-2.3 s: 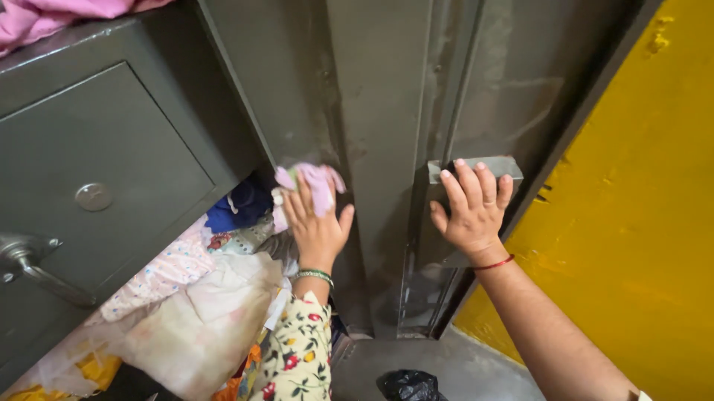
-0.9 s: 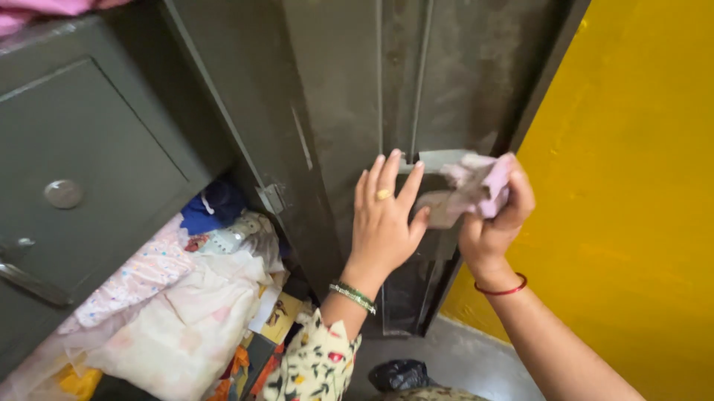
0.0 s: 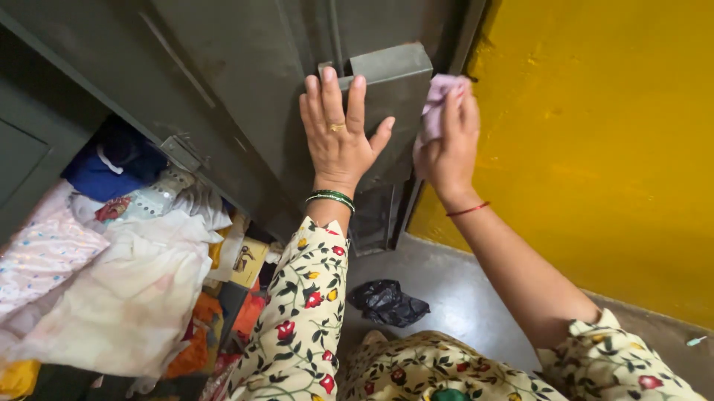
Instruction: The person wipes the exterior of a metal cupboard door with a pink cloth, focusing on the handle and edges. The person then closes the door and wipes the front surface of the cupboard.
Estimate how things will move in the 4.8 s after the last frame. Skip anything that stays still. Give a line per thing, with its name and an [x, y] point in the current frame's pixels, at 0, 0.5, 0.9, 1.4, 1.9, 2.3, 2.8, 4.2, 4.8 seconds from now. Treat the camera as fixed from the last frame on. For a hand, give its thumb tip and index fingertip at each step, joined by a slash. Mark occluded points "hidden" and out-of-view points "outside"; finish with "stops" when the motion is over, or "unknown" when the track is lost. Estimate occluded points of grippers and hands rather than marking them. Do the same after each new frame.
pink cloth: [440, 106] [438, 169] [406, 215] [405, 195] [366, 200] [371, 203] [373, 207] [361, 200] [409, 187]
metal cupboard door with lock box: [296, 100] [306, 113] stops
left hand: [391, 115]/[358, 77] [386, 117]/[357, 79] [375, 137]/[376, 95] [372, 142]/[381, 97] [377, 141]/[388, 96] [379, 139]/[387, 93] [375, 137]/[379, 101] stops
right hand: [445, 124]/[448, 92] [451, 184]/[457, 155] [427, 203]/[430, 189] [398, 202]/[415, 184] [355, 213]/[366, 195] [351, 213]/[364, 198] [355, 218]/[361, 204] [345, 214]/[357, 195] [401, 197]/[413, 183]

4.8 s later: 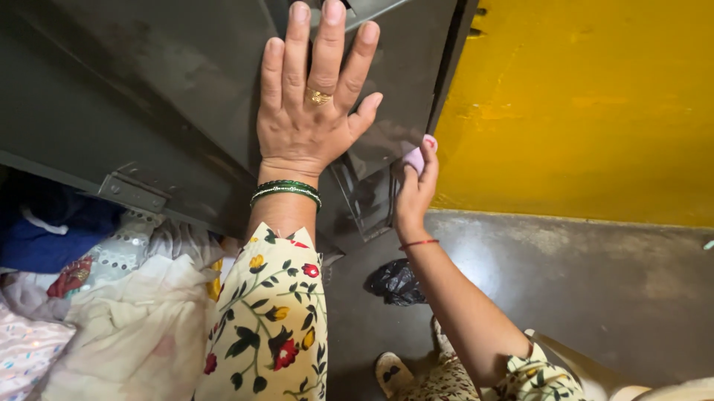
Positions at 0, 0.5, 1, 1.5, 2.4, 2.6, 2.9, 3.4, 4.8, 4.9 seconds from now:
pink cloth: [416, 156] [393, 180] [364, 202] [365, 175] [316, 176] [326, 224] [241, 189] [311, 228] [268, 244] [278, 250]
left hand: [366, 99]/[367, 28] [363, 103]/[363, 42] [372, 93]/[364, 40] [381, 199]/[336, 163] [343, 185]/[318, 167] [338, 235]/[321, 215] [275, 192]/[229, 189] [309, 231]/[288, 227] [277, 244]/[255, 248] [282, 246]/[274, 246]
right hand: [409, 170]/[420, 150] [393, 189]/[396, 171] [382, 215]/[368, 196] [377, 171]/[358, 155] [366, 118]/[381, 58] [363, 119]/[379, 58] [365, 117]/[379, 57] [372, 116]/[388, 53] [384, 102]/[404, 30] [380, 101]/[401, 30]

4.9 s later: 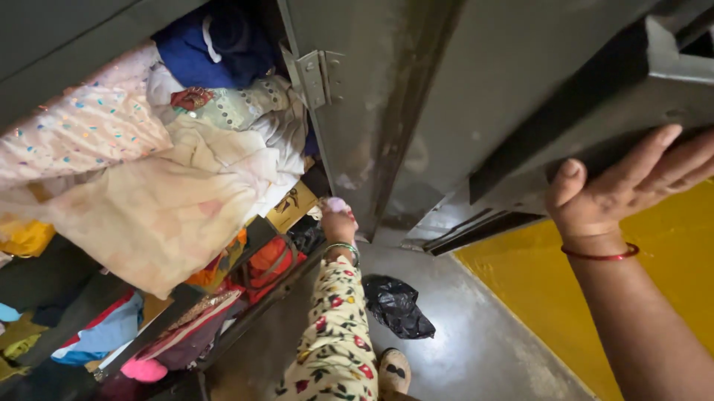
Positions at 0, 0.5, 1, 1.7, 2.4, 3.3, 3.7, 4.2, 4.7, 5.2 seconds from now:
pink cloth: [336, 206] [402, 200] [414, 174] [433, 159] [472, 88] [416, 146] [417, 140] [357, 76] outside [691, 21]
metal cupboard door with lock box: [491, 89] [491, 89] [491, 89] [491, 89] [491, 89] [491, 89] [491, 89] [491, 89] [597, 27] [653, 11]
left hand: [342, 206]/[334, 201] [416, 204]/[379, 184] [446, 193]/[422, 165] [463, 178]/[479, 159] [508, 142]/[543, 91] [434, 176]/[449, 132] [428, 170]/[441, 121] [413, 134]/[406, 68] outside outside
right hand: [578, 169]/[671, 128] [568, 168]/[658, 129] [559, 161]/[640, 122] [560, 165]/[639, 128] [557, 159]/[627, 125] [546, 166]/[617, 135] [571, 112]/[669, 53] [580, 120]/[669, 69] [589, 161]/[712, 127] [679, 205]/outside

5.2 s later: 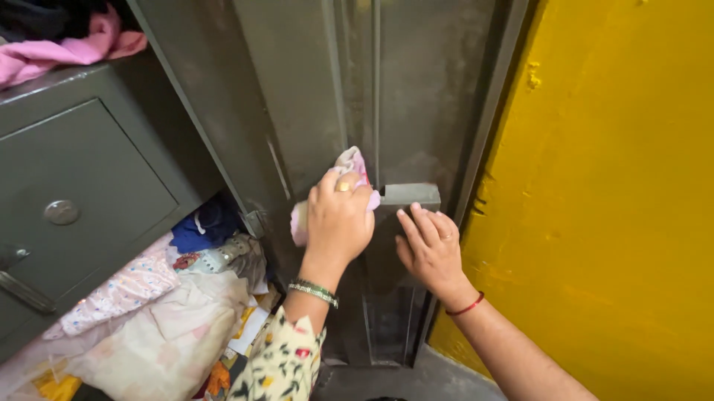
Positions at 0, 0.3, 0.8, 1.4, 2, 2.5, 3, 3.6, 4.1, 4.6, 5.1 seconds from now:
pink cloth: [340, 189] [413, 220] [414, 104] [432, 121] [428, 125] [455, 141] [435, 212] [451, 226] [439, 228] [421, 188] [401, 182]
metal cupboard door with lock box: [357, 178] [347, 176] [347, 176] [342, 176] [350, 176] stops
left hand: [367, 206]/[367, 191] [422, 233]/[407, 191] [397, 227]/[381, 186] [400, 230]/[384, 185] [404, 223]/[384, 179] [406, 221]/[385, 182] [402, 226]/[385, 183] [400, 222]/[385, 184] [403, 225]/[389, 180] [401, 227]/[386, 181] [397, 224]/[375, 182]
right hand: [400, 236]/[400, 211] [399, 233]/[409, 201] [395, 152]/[393, 113] [420, 156]/[429, 122] [418, 151]/[431, 119] [480, 146]/[490, 114] [436, 217]/[443, 187] [403, 192]/[412, 173] [438, 232]/[458, 214] [411, 214]/[418, 189] [384, 195]/[382, 183]

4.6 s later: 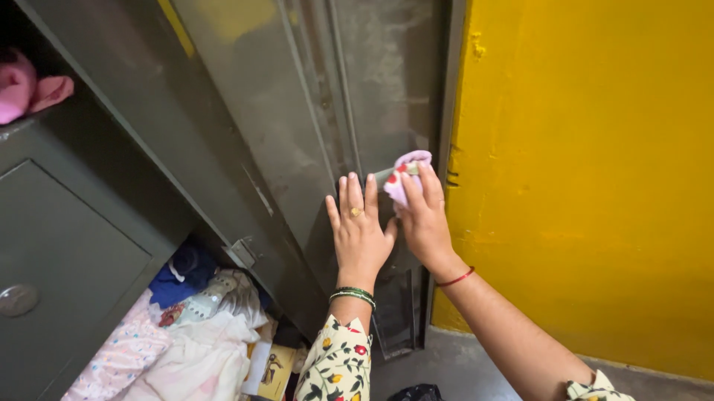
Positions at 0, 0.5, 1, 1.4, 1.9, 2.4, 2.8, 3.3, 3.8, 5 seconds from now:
pink cloth: [406, 176] [387, 175] [397, 172] [384, 161] [405, 177] [396, 228] [360, 204] [383, 267] [390, 271] [357, 330]
metal cupboard door with lock box: [335, 178] [335, 178] [335, 178] [335, 178] [335, 178] [335, 178] [344, 184] [342, 189] [335, 215] [348, 232]
left hand: [393, 219]/[369, 176] [388, 217]/[357, 180] [391, 218]/[360, 181] [391, 220]/[361, 183] [389, 227]/[364, 186] [407, 243]/[381, 212] [390, 217]/[385, 190] [397, 283]/[403, 262] [404, 281]/[412, 261] [349, 321]/[320, 315]
right hand: [401, 204]/[404, 178] [373, 193]/[368, 181] [383, 202]/[370, 185] [373, 175]/[363, 156] [402, 200]/[389, 182] [413, 239]/[396, 212] [403, 216]/[407, 185] [395, 219]/[397, 177] [402, 232]/[391, 188] [392, 248]/[395, 220]

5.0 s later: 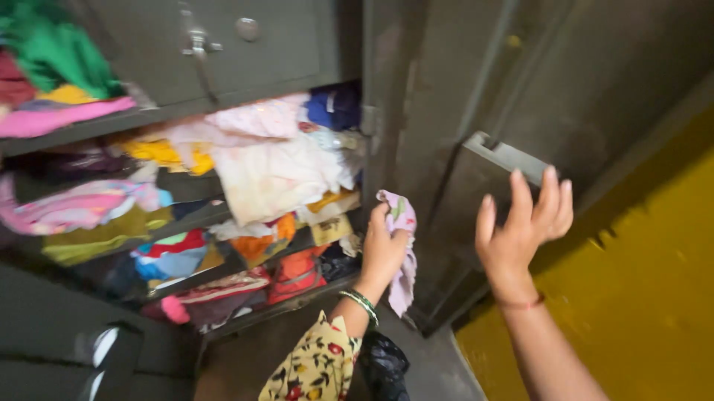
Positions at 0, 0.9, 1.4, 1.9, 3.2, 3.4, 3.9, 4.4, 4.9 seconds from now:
pink cloth: [399, 239] hidden hidden [525, 238] [253, 315] [269, 306] [298, 211] [308, 204] [338, 220]
metal cupboard door with lock box: [469, 156] [434, 156] [459, 139] [480, 125] [321, 118] [317, 116] [320, 63] [307, 62] [303, 91]
plain metal cupboard door: [84, 345] outside outside outside outside outside outside stops
metal door lever handle: hidden hidden hidden hidden hidden hidden [287, 188] [292, 165] [290, 186]
left hand: [401, 228]/[387, 206] outside unknown

